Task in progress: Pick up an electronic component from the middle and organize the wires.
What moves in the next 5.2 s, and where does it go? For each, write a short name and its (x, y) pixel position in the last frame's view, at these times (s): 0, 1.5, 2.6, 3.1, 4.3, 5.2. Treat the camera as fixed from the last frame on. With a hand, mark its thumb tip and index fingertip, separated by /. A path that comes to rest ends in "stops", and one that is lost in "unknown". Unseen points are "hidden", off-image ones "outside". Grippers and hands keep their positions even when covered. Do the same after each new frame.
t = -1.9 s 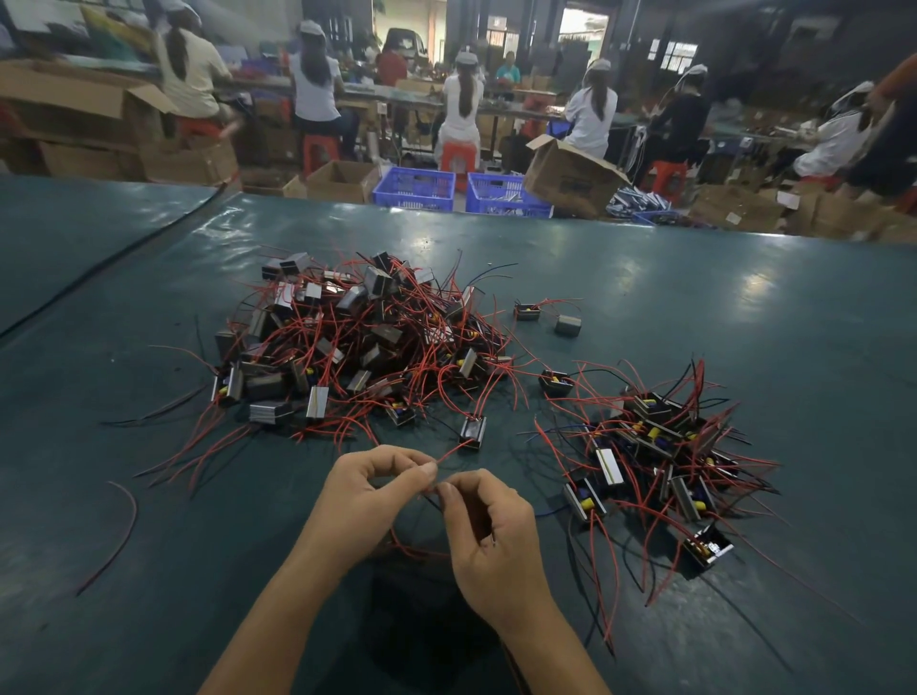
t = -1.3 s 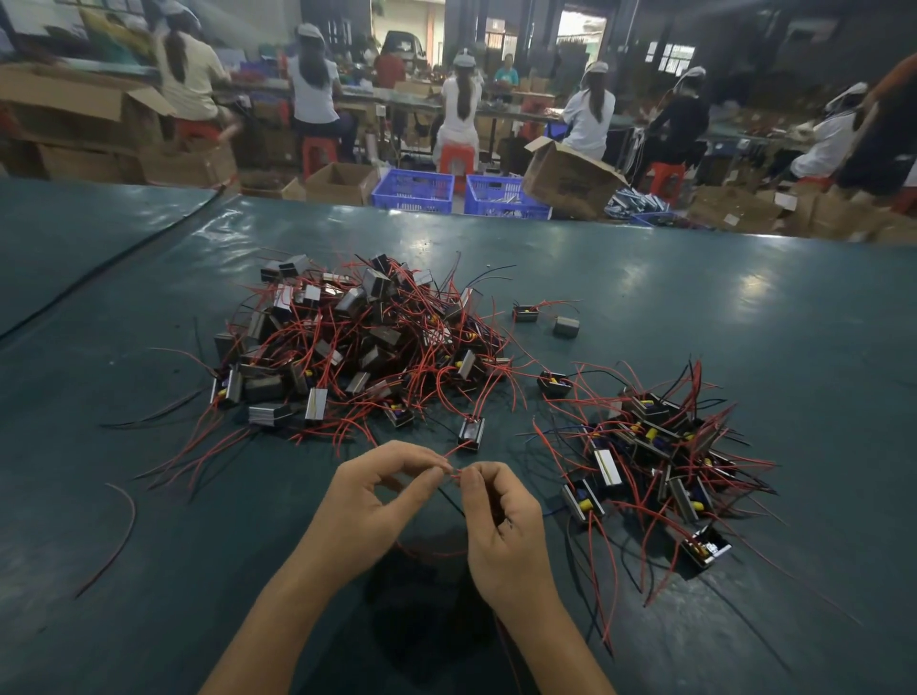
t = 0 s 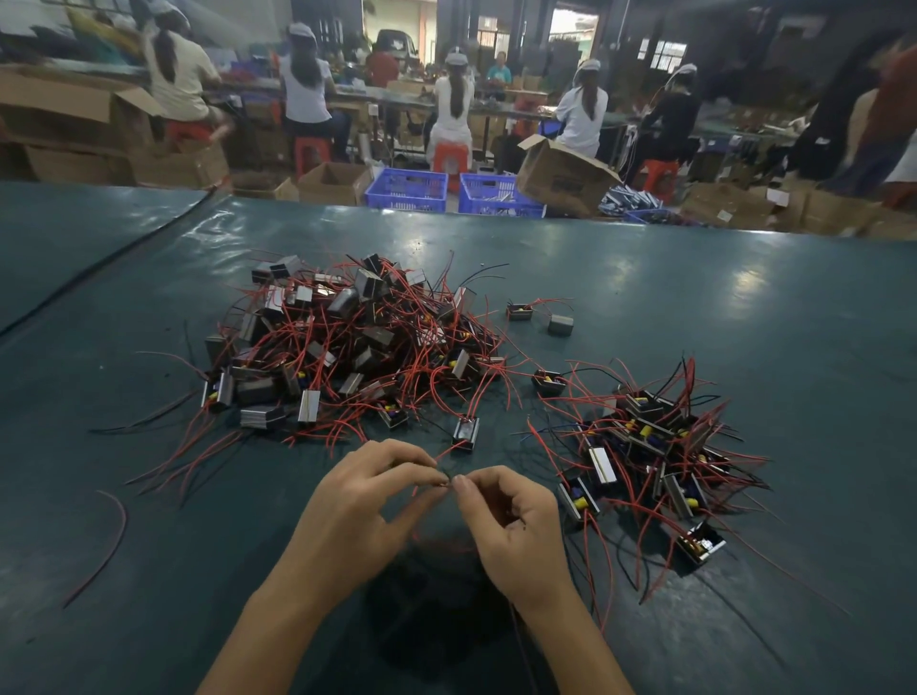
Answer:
left hand: (444, 487)/(445, 476) (440, 472)/(433, 489) (441, 480)/(439, 492) (437, 470)/(440, 509) (448, 500)/(460, 485) (451, 493)/(446, 481)
right hand: (457, 479)/(452, 495) (450, 478)/(447, 497) (456, 479)/(459, 495) (453, 481)/(457, 490) (467, 471)/(461, 505) (463, 468)/(467, 472)

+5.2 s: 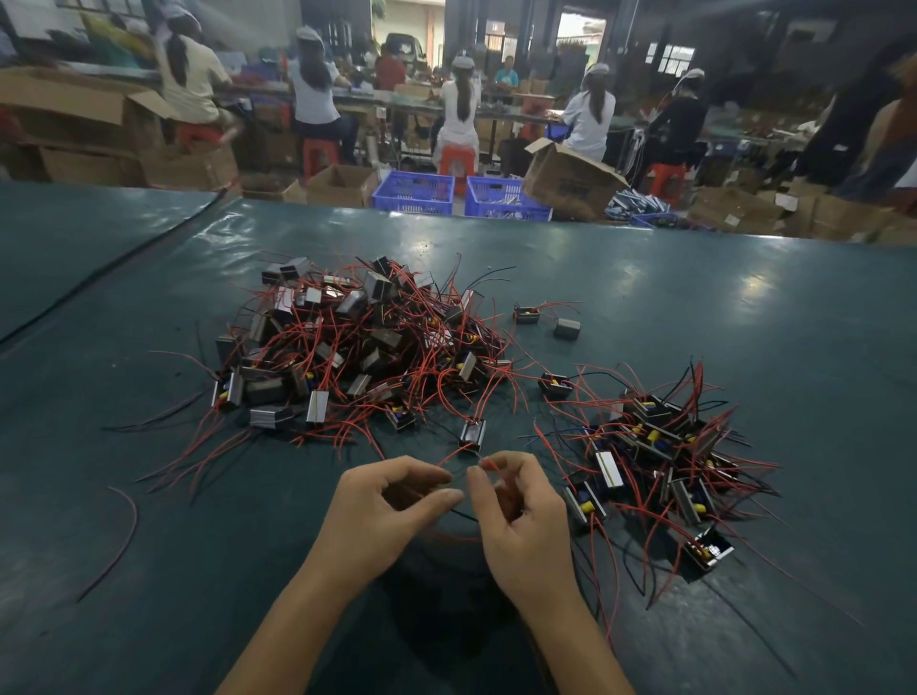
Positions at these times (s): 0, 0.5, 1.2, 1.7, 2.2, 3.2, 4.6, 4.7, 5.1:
pair of black modules with red and black wires: (502, 513) (498, 522) (498, 543) (492, 542) (479, 534) (481, 534) (476, 539) stops
left hand: (460, 494)/(455, 482) (466, 488)/(462, 445) (451, 467)/(458, 477) (446, 466)/(452, 472) (472, 487)/(474, 476) (456, 483)/(461, 473) (466, 490)/(459, 493) (460, 484)/(456, 488) (451, 485)/(451, 498)
right hand: (471, 469)/(476, 473) (503, 460)/(491, 428) (478, 469)/(487, 473) (478, 477)/(473, 458) (476, 480)/(476, 466) (466, 490)/(458, 479) (470, 487)/(465, 487) stops

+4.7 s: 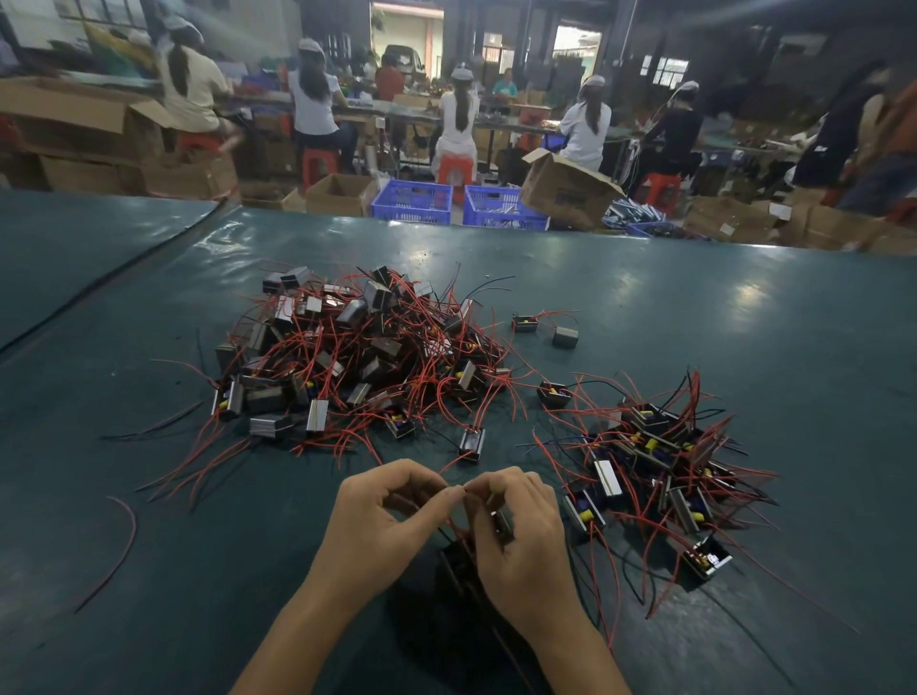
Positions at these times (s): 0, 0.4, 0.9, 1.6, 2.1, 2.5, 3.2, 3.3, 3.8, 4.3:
pair of black modules with red and black wires: (474, 549) (474, 549) (473, 550) (477, 552) (480, 550) (480, 549) (484, 548) (484, 548) (494, 540) (498, 540)
left hand: (460, 493)/(456, 497) (451, 494)/(451, 507) (450, 497)/(456, 503) (429, 489)/(442, 457) (448, 480)/(469, 483) (456, 489)/(453, 477) (454, 485)/(450, 501) (452, 482)/(449, 506) (455, 484)/(450, 510) (453, 504)/(450, 510)
right hand: (468, 495)/(465, 494) (467, 495)/(464, 497) (474, 492)/(472, 492) (491, 480)/(487, 485) (473, 492)/(470, 491) (463, 492)/(463, 488) (455, 503)/(450, 503) (452, 502)/(443, 499) (455, 500)/(449, 511) (454, 503)/(451, 517)

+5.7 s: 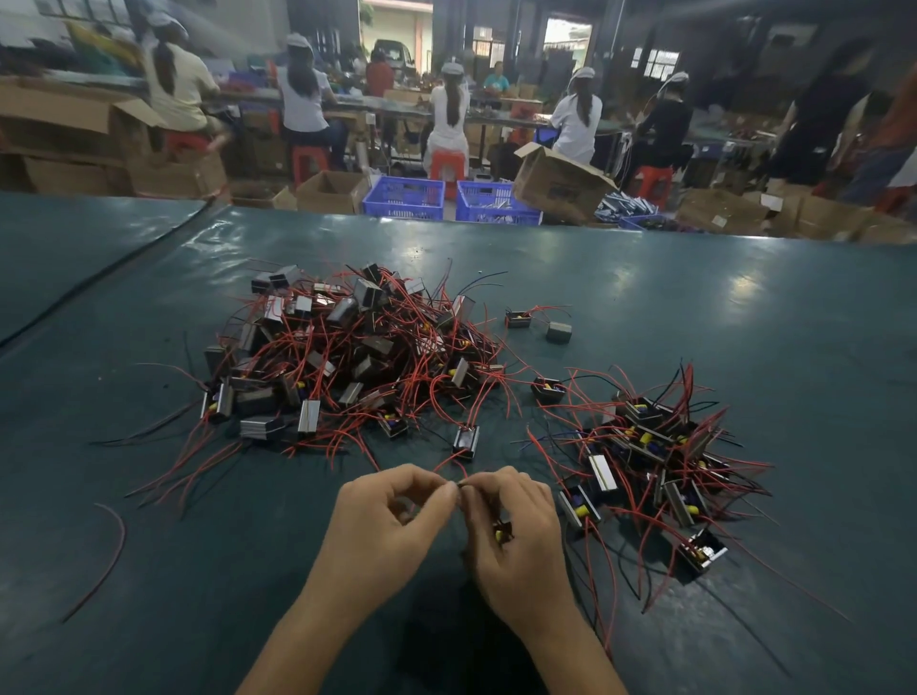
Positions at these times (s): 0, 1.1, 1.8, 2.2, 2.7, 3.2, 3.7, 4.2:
pair of black modules with red and black wires: (496, 536) (488, 537) (598, 471) stops
black and silver module with red and black wires: (466, 440) (466, 440) (466, 440) (467, 441) (472, 509) (484, 494) (488, 496) (477, 501)
left hand: (452, 488)/(455, 503) (431, 467)/(408, 515) (400, 472)/(396, 468) (430, 493)/(432, 499) (427, 456)/(450, 528) (448, 504)/(448, 534) (436, 498)/(437, 522) (413, 474)/(423, 494)
right hand: (467, 486)/(462, 492) (445, 504)/(449, 502) (652, 433)/(686, 416) (536, 454)/(558, 414) (481, 512)/(454, 480) (479, 490)/(475, 480) (483, 487)/(482, 476) (451, 493)/(449, 482)

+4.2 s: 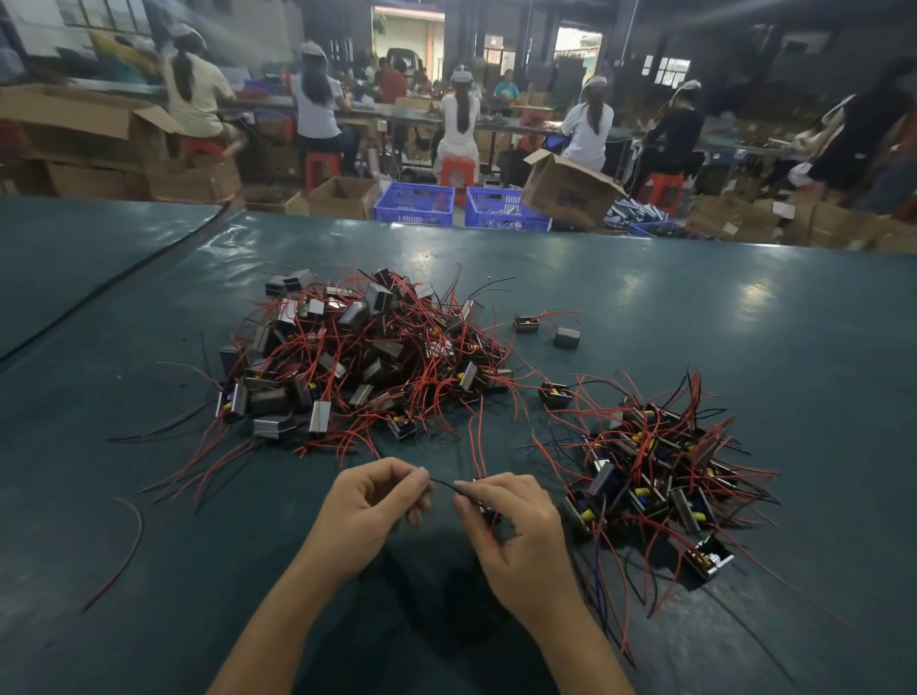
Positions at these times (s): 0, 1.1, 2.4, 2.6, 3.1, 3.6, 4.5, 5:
black and silver module with red and black wires: (484, 502) (486, 497) (490, 513) (492, 509) (490, 513) (490, 516) (486, 528) (488, 531)
black and silver module with red and black wires: (319, 417) (371, 457) (430, 532) (439, 549) (431, 548) (432, 563) (439, 563) (455, 583)
left hand: (422, 475)/(431, 495) (364, 428)/(377, 435) (452, 516)/(461, 468) (447, 522)/(465, 479) (437, 489)/(447, 471) (438, 479)/(445, 464) (443, 494)/(448, 477) (441, 492)/(446, 478)
right hand: (459, 494)/(456, 484) (471, 483)/(462, 473) (463, 490)/(449, 486) (464, 487)/(458, 472) (453, 498)/(457, 482) (472, 483)/(453, 495) (453, 492)/(434, 504) (452, 491)/(442, 509)

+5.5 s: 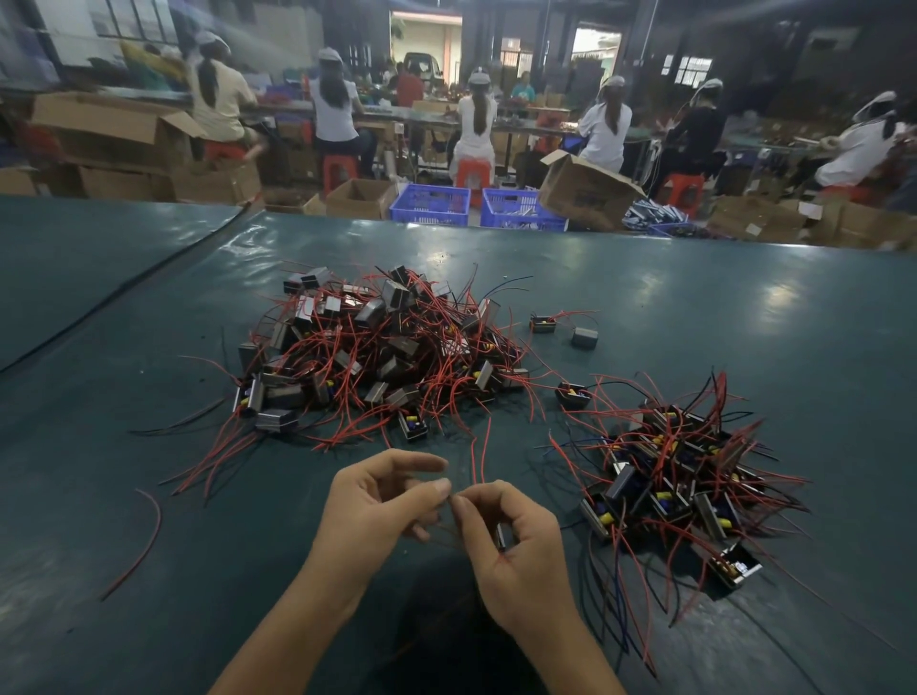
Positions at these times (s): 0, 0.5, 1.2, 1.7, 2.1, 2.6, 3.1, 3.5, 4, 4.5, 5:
black and silver module with red and black wires: (504, 535) (507, 535) (506, 534) (502, 540) (506, 537) (505, 537) (501, 539) (485, 512) (459, 505) (494, 491) (507, 487)
black and silver module with red and black wires: hidden hidden hidden hidden hidden hidden hidden (463, 575) (434, 543) (431, 540) (400, 523)
left hand: (445, 489)/(446, 469) (459, 500)/(464, 492) (456, 500)/(458, 510) (451, 482)/(439, 515) (452, 496)/(452, 488) (451, 502)/(450, 513) (446, 489)/(440, 507) (407, 456)/(411, 481) (368, 438)/(373, 457) (399, 476)/(390, 516) (373, 459)/(364, 468)
right hand: (455, 499)/(450, 513) (465, 493)/(456, 505) (462, 494)/(461, 506) (453, 502)/(451, 511) (464, 490)/(462, 505) (458, 494)/(459, 504) (451, 501)/(453, 511) (460, 498)/(485, 500) (497, 479)/(493, 473) (529, 462)/(521, 447) (557, 454)/(546, 455)

